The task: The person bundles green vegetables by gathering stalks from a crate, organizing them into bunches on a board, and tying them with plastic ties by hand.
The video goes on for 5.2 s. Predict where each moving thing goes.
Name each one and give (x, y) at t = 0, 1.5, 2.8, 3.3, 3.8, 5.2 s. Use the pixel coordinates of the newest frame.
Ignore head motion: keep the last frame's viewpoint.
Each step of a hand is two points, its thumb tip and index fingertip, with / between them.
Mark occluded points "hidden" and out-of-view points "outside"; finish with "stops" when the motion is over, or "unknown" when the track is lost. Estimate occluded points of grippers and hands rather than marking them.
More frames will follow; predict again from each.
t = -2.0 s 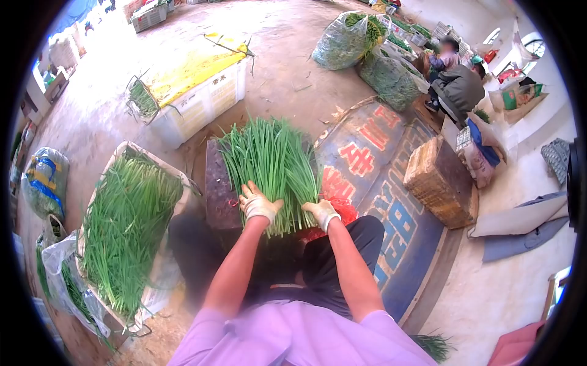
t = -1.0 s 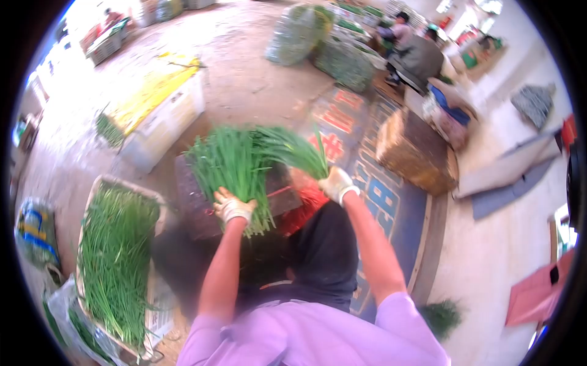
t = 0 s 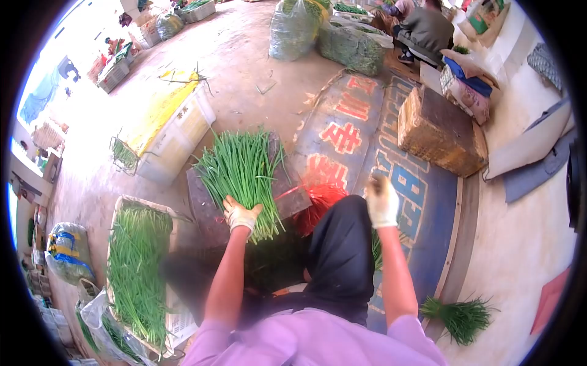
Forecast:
right hand: (366, 186)/(373, 177) (262, 165)/(259, 160) (265, 217)/(271, 211) (290, 279)/(291, 275) (288, 281)/(287, 277) (286, 184)/(286, 184)

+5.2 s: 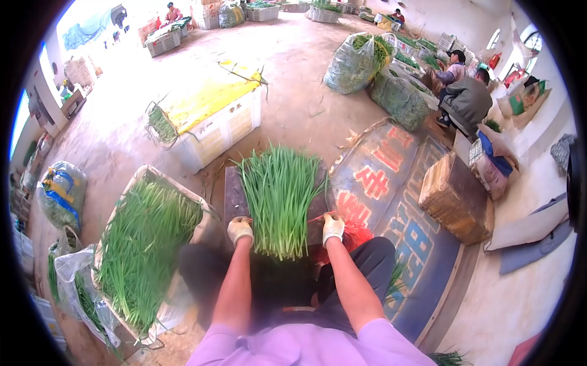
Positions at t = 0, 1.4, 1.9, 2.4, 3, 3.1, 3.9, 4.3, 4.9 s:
large bunch of green chives: (280, 201) (279, 191) (281, 188) (281, 189) (263, 196) (260, 196) (257, 202) (263, 171) (284, 172)
red plastic tie: (316, 219) (263, 214) (262, 214) hidden hidden hidden (260, 219) (247, 205) hidden
left hand: (247, 217)/(247, 219) (260, 217)/(261, 211) (258, 211)/(259, 210) (259, 212)/(258, 214) (254, 211)/(253, 213) (253, 213)/(249, 211) (267, 227)/(265, 220) (262, 222)/(267, 208) (246, 191)/(262, 187)
right hand: (326, 213)/(324, 213) (259, 214)/(264, 213) (260, 213)/(266, 212) (263, 217)/(260, 210) (262, 215)/(261, 217) (258, 213)/(259, 217) (264, 200)/(267, 204) (271, 204)/(267, 201) (258, 214)/(258, 190)

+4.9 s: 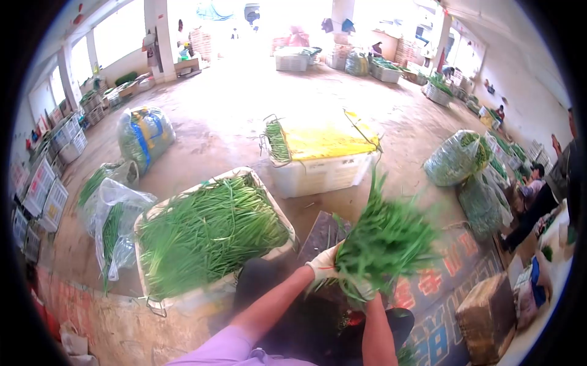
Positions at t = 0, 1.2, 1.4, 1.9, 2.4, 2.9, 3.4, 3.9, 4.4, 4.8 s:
large bunch of green chives: (381, 242) (368, 256) (367, 260) (362, 257) (360, 258) (359, 260) (361, 258) (361, 257) (368, 257) (372, 264)
red plastic tie: hidden (359, 257) (357, 252) (339, 264) (340, 265) (343, 267) (345, 268) (344, 267) (353, 271) (343, 275)
left hand: (343, 244)/(356, 247) (359, 274)/(349, 248) (361, 271)/(339, 246) (343, 293)/(327, 261) (342, 285)/(328, 263) (327, 264)/(330, 271) (332, 275)/(334, 271) (343, 282)/(331, 269) (338, 286)/(338, 265) (333, 291)/(336, 276)
right hand: (344, 267)/(353, 248) (361, 276)/(364, 280) (351, 287)/(349, 288) (350, 284)/(351, 283) (358, 272)/(356, 276) (331, 294)/(330, 300) (323, 293)/(330, 300) (331, 293)/(334, 299) (365, 269)/(364, 272) (342, 276)/(347, 275)

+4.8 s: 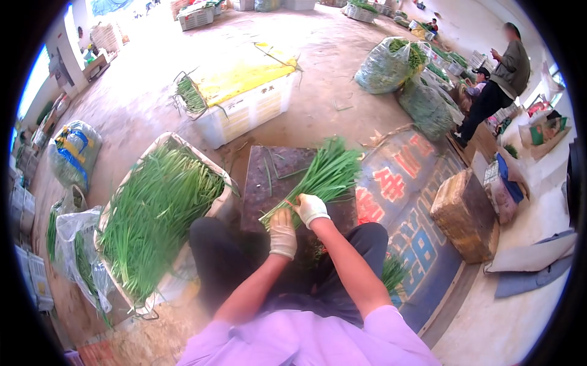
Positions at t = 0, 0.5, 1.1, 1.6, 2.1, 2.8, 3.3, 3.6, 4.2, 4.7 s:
red plastic tie: (293, 203) (296, 201) (305, 210) hidden hidden (294, 206) (296, 205) (288, 203) (291, 200) hidden
left hand: (289, 224)/(285, 207) (302, 238)/(288, 208) (307, 224)/(286, 190) (302, 216)/(285, 192) (308, 222)/(286, 190) (300, 223)/(278, 201) (300, 223)/(275, 200) (300, 224)/(274, 201) (297, 228)/(266, 207) (297, 229)/(266, 207)
right hand: (292, 205)/(297, 202) (302, 200)/(305, 202) (336, 179)/(339, 169) (304, 242)/(302, 242) (310, 196)/(311, 190) (282, 174)/(288, 172) (301, 199)/(304, 195) (281, 201)/(286, 198) (291, 205)/(291, 202) (287, 204)/(291, 202)

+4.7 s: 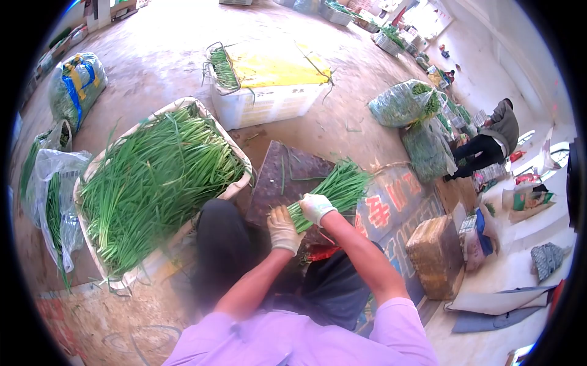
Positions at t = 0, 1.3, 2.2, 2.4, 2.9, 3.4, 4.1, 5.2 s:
large bunch of green chives: (328, 194) (332, 199) (332, 199) (332, 199) (332, 199) (324, 190) (311, 190) (314, 193)
red plastic tie: hidden (310, 210) (310, 211) (309, 211) (311, 210) (296, 199) stops
left hand: (304, 233)/(282, 205) (286, 214)/(286, 212) (285, 215)/(280, 217) (282, 215)/(278, 218) (276, 214)/(270, 216) (310, 220)/(297, 201) (299, 219)/(292, 204) (301, 215)/(297, 206)
right hand: (302, 207)/(305, 206) (317, 229)/(317, 225) (320, 232)/(319, 234) (326, 223)/(322, 222) (333, 218)/(328, 218) (327, 202)/(329, 196) (313, 214)/(314, 209) (303, 246)/(308, 239)

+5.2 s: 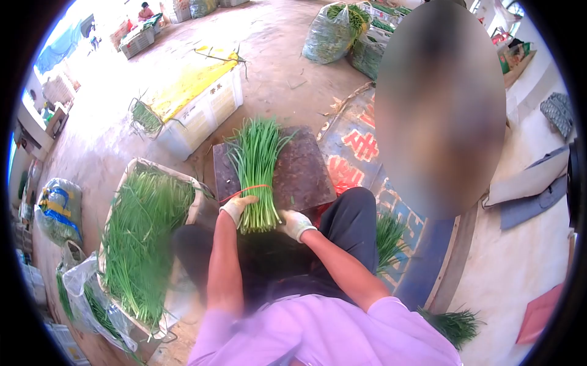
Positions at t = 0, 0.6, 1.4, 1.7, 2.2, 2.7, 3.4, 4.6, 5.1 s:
large bunch of green chives: (257, 172) (276, 169) (273, 168) (267, 168) (287, 175) (295, 144) (501, 268) (466, 290) hidden
small handful of loose green chives: (388, 240) (388, 240) (388, 240) (388, 240) (388, 240) (388, 240) (388, 240) (407, 250) (394, 249)
red plastic tie: (250, 188) (250, 188) (264, 186) (264, 199) hidden hidden (459, 286) (433, 291) hidden
left hand: (256, 199)/(254, 192) (263, 209)/(245, 185) (257, 203)/(248, 189) (261, 213)/(236, 195) (264, 188)/(260, 194) (267, 166)/(269, 162) (385, 207)/(395, 165) (252, 189)/(237, 164) (259, 215)/(237, 184)
right hand: (279, 225)/(282, 215) (280, 199)/(281, 191) (259, 175)/(258, 178) (269, 200)/(271, 204) (265, 193)/(265, 195) (314, 200)/(323, 185) (498, 271)/(501, 271) (364, 268)/(384, 274) (367, 276)/(375, 277)

